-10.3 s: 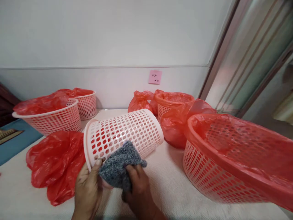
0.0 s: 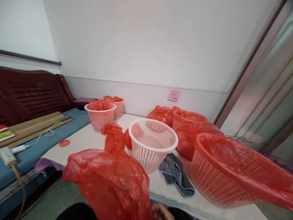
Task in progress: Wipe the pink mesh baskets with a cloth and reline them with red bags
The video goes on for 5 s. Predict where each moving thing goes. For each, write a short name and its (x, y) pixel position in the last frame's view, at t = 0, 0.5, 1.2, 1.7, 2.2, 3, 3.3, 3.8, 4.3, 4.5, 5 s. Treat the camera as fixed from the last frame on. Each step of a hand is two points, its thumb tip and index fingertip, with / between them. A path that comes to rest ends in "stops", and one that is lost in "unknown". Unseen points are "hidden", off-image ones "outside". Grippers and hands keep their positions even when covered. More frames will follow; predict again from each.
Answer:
pale pink mesh basket: (152, 147) (152, 147) (152, 147) (152, 151) (152, 151) (152, 151) (155, 156) (158, 163) (160, 165) (161, 165) (158, 162)
red plastic bag: hidden hidden (162, 115) (154, 128) (155, 133) (154, 144) (153, 152) (156, 161) (158, 164) (159, 163) (157, 161)

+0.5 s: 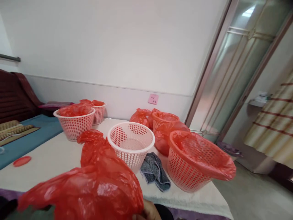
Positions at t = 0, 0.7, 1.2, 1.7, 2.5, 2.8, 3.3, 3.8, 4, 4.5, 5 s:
pale pink mesh basket: (131, 147) (131, 147) (131, 153) (131, 154) (130, 153) (131, 159) (134, 164) (137, 165) (137, 166) (135, 163) (135, 163)
red plastic bag: hidden (136, 118) (133, 131) (134, 136) (131, 146) (129, 155) (132, 163) (134, 165) (134, 165) stops

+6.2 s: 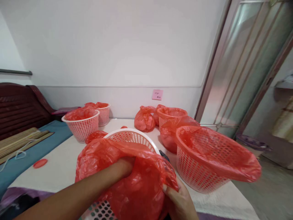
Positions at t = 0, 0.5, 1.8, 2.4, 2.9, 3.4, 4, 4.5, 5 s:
pale pink mesh basket: (128, 174) (127, 174) (125, 171) (126, 171) (127, 170) (127, 170) (126, 169) (129, 171) (131, 167)
red plastic bag: (133, 177) (129, 176) (124, 171) (125, 171) (127, 170) (126, 170) (125, 169) (128, 170) (130, 166)
right hand: (163, 182)/(160, 167) (163, 178)/(163, 174) (159, 176)/(159, 168) (162, 168)/(161, 162) (172, 155)/(166, 157) (169, 153)/(166, 161) (165, 147)/(165, 154) (167, 154)/(165, 154) (162, 157)/(161, 150)

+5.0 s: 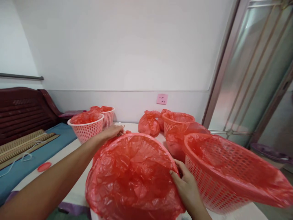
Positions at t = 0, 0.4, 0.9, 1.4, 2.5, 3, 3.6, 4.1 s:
pale pink mesh basket: (136, 178) (138, 179) (146, 170) (141, 167) (135, 167) stops
red plastic bag: (135, 177) (137, 174) (146, 159) (145, 153) (137, 149) (137, 150) (138, 153) (139, 154)
right hand: (171, 168)/(169, 160) (171, 166)/(170, 161) (171, 159)/(171, 157) (166, 154)/(169, 154) (162, 169)/(162, 164) (161, 173)/(158, 175) (160, 174)/(157, 178) (163, 172)/(161, 174)

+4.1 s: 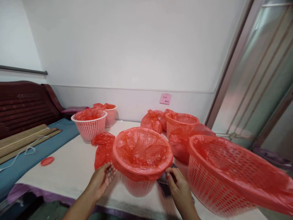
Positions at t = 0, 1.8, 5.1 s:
pale pink mesh basket: (141, 166) (142, 165) (156, 137)
red plastic bag: (143, 153) (142, 153) (157, 127)
left hand: (111, 164)/(111, 163) (135, 179)/(132, 181) unknown
right hand: (168, 172)/(165, 174) (167, 157)/(168, 156) (169, 131)/(168, 134)

